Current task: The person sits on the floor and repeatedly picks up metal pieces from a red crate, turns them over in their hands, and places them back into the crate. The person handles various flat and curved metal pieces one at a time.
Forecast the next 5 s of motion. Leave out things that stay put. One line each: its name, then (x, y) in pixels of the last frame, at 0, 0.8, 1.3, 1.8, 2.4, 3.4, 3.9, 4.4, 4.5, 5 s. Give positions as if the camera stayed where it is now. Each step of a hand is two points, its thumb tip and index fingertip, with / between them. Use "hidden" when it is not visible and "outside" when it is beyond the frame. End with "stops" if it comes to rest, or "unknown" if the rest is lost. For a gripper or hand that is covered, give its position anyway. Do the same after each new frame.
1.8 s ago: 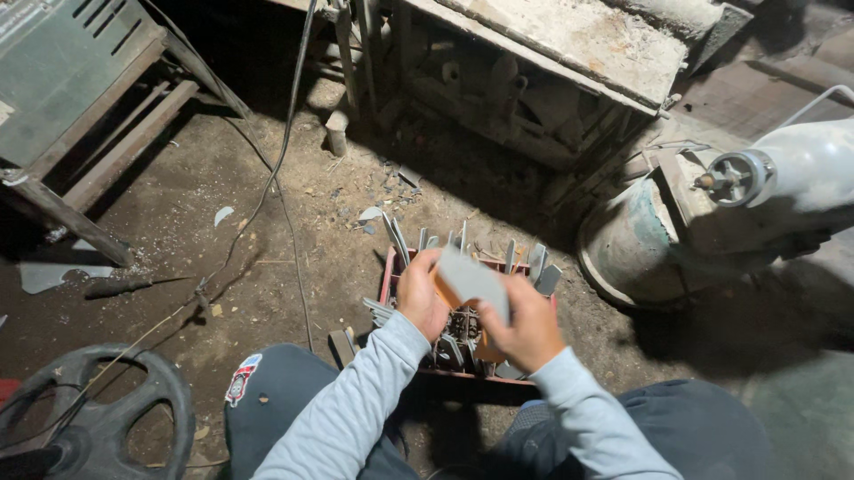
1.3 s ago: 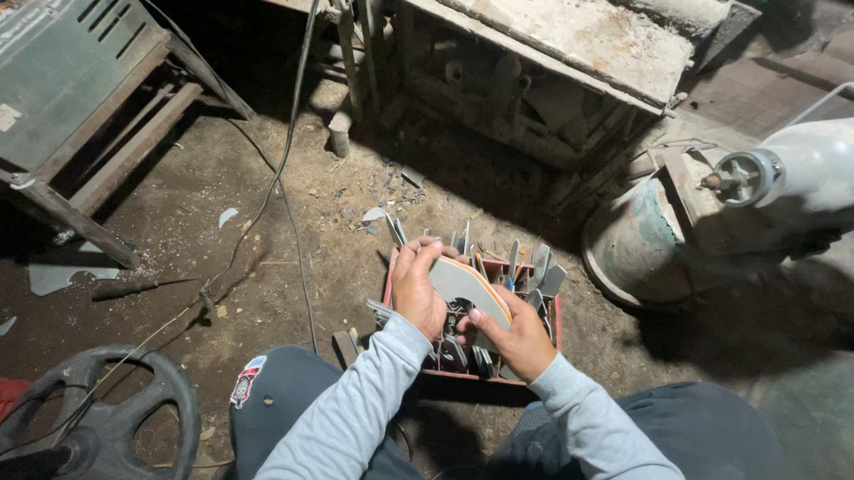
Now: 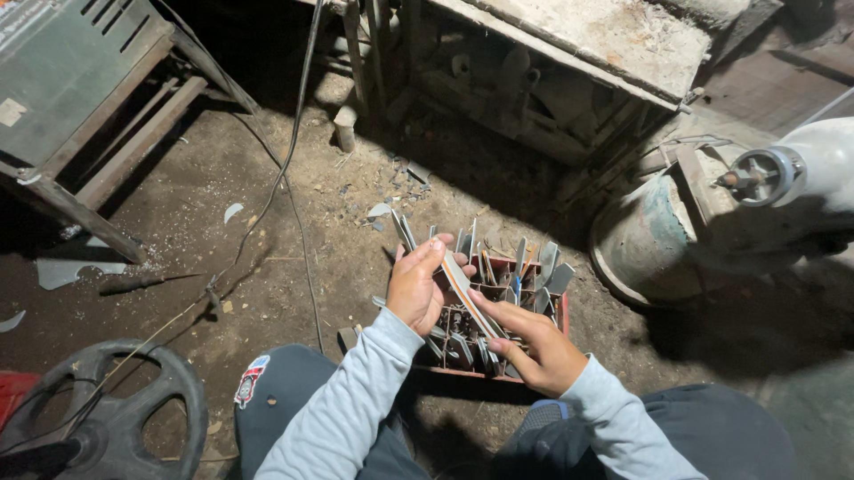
stack of orange and gray curved plates: (467, 296) (510, 327) (483, 326) (497, 282) (499, 264) (479, 274) (494, 298) (492, 327) stops
left hand: (436, 244)/(451, 240) (450, 242)/(479, 260) (447, 265)/(447, 302) (486, 261)/(491, 253) (480, 257)/(473, 231) (451, 262)/(447, 254) (483, 298)/(468, 288) (483, 329)/(472, 321) (487, 338)/(479, 327) (513, 305)/(527, 297)
right hand: (491, 345)/(474, 291) (504, 309)/(494, 313) (498, 307)/(495, 334) (532, 278)/(519, 293) (517, 294)/(522, 288) (507, 307)/(505, 281) (570, 292)/(572, 267) (569, 290)/(573, 275) stops

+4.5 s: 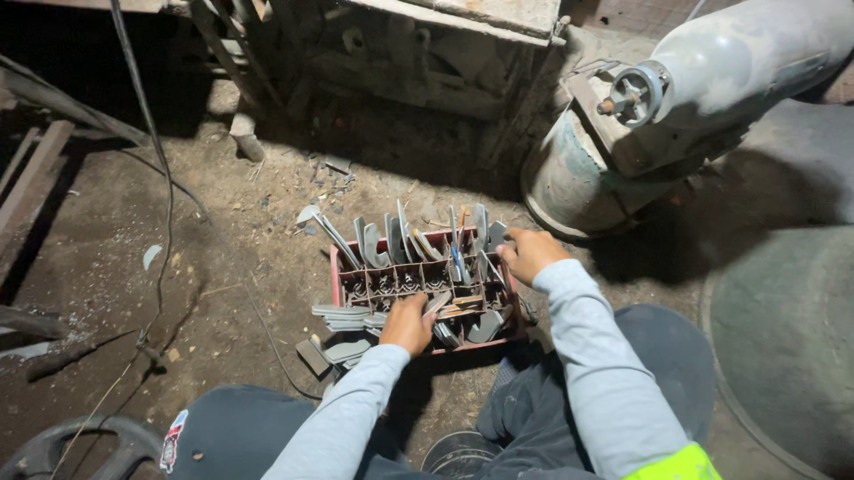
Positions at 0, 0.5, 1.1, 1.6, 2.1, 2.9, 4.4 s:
stack of blue and gray curved plates: (456, 257) (458, 258) (459, 259) (480, 225) (475, 233) (431, 301) (417, 289)
left hand: (435, 317)/(425, 308) (458, 277)/(471, 266) (455, 261)/(455, 239) (460, 279)/(462, 258) (430, 197)/(448, 204) (399, 233)/(424, 248) (378, 232)/(397, 227)
right hand: (498, 247)/(505, 237) (496, 248)/(500, 241) (455, 281)/(461, 244) (478, 236)/(488, 228) (479, 238)/(484, 225) (424, 310)/(434, 257) (441, 347)/(420, 311)

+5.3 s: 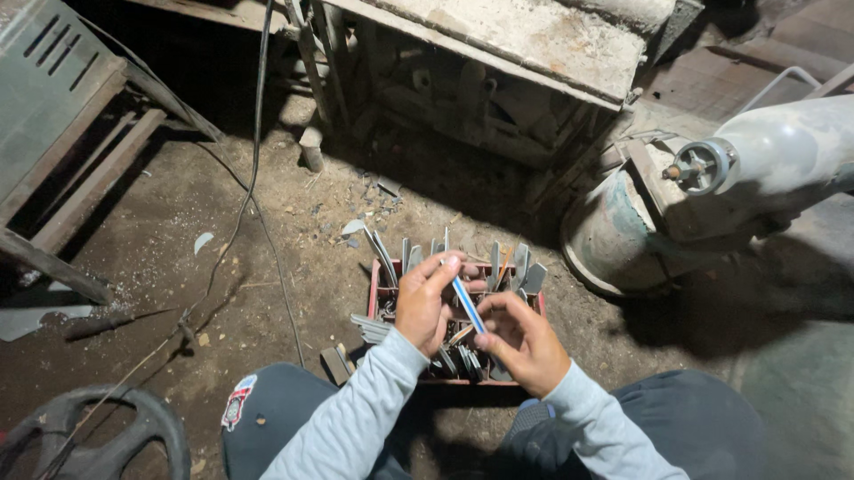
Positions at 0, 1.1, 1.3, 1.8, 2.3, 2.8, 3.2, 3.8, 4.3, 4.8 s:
stack of blue and gray curved plates: (466, 301) (493, 284) (476, 308) (456, 320) (457, 329) (452, 347) (453, 320) (470, 297) (472, 309) (471, 315)
left hand: (451, 259)/(464, 254) (430, 243)/(452, 248) (442, 244)/(462, 250) (446, 267)/(448, 301) (420, 264)/(426, 296) (405, 266)/(429, 319) (439, 241)/(449, 284) (460, 309)/(458, 300) (473, 314)/(470, 295) (521, 315)/(505, 258)
right hand: (478, 338)/(482, 311) (509, 289)/(497, 288) (490, 309)/(477, 309) (462, 335)/(463, 316) (463, 338)/(464, 325) (466, 343)/(466, 348) (470, 308)/(467, 307) (579, 252)/(580, 252) (515, 292)/(521, 291) (525, 266)/(543, 261)

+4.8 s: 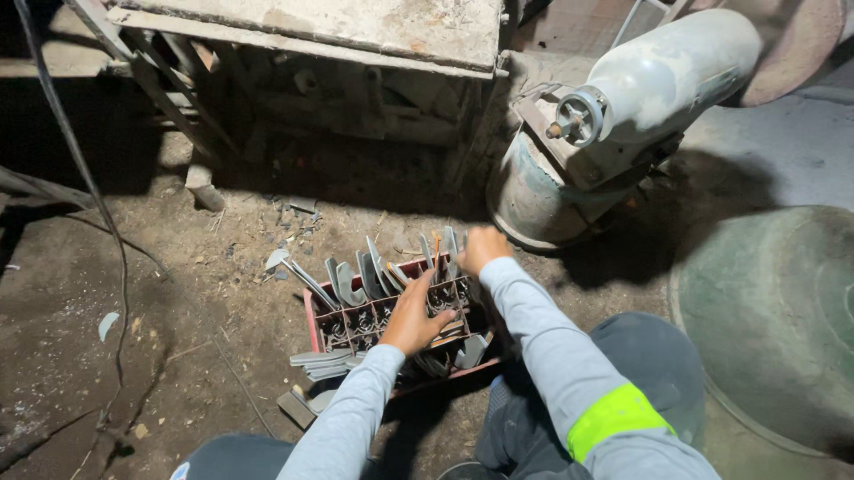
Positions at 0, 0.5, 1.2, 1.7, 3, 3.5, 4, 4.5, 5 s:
stack of gray curved plates: hidden (405, 313) (394, 339) (403, 349) (416, 326) (404, 318) (391, 321) (387, 326) (388, 317)
left hand: (460, 308)/(431, 256) (423, 279)/(402, 257) (388, 290)/(388, 265) (394, 292)/(365, 276) (412, 300)/(407, 283) (360, 285)/(377, 282) (365, 290)/(371, 266) (357, 288)/(369, 267) (371, 296)/(375, 268)
right hand: (457, 254)/(474, 244) (476, 287)/(480, 281) (503, 264)/(495, 238) (425, 351)/(423, 310) (412, 340)/(416, 283) (419, 343)/(410, 298) (416, 367)/(398, 314) (417, 389)/(394, 321) (410, 366)/(397, 316)

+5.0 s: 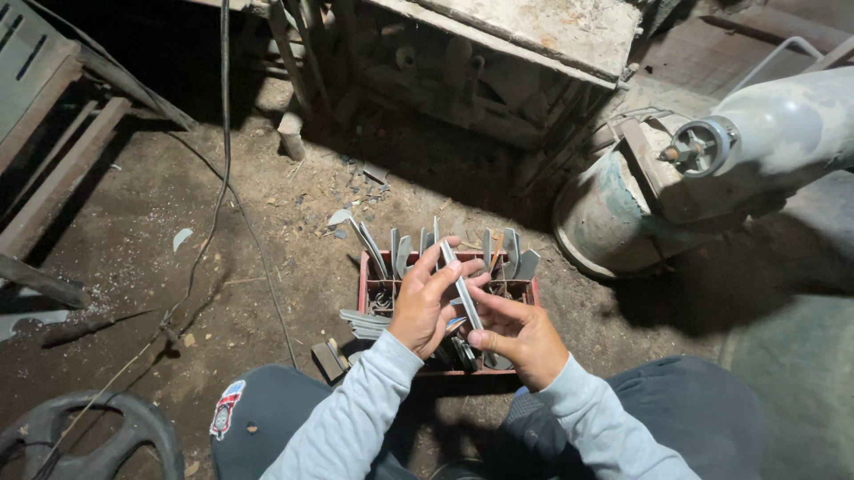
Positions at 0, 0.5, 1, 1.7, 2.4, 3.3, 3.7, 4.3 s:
stack of gray curved plates: (462, 288) (463, 289) (465, 294) (464, 300) (506, 314) (460, 323) (451, 342) (451, 280)
left hand: (454, 263)/(457, 240) (454, 267)/(463, 243) (450, 263)/(459, 238) (442, 260)/(449, 238) (434, 248)/(467, 243) (403, 250)/(429, 305) (434, 263)/(443, 312) (439, 287)/(439, 273)
right hand: (474, 339)/(468, 290) (473, 332)/(471, 291) (478, 343)/(472, 291) (480, 363)/(475, 291) (507, 307)/(497, 307) (481, 299)/(466, 330) (470, 310)/(457, 332) (580, 240)/(581, 237)

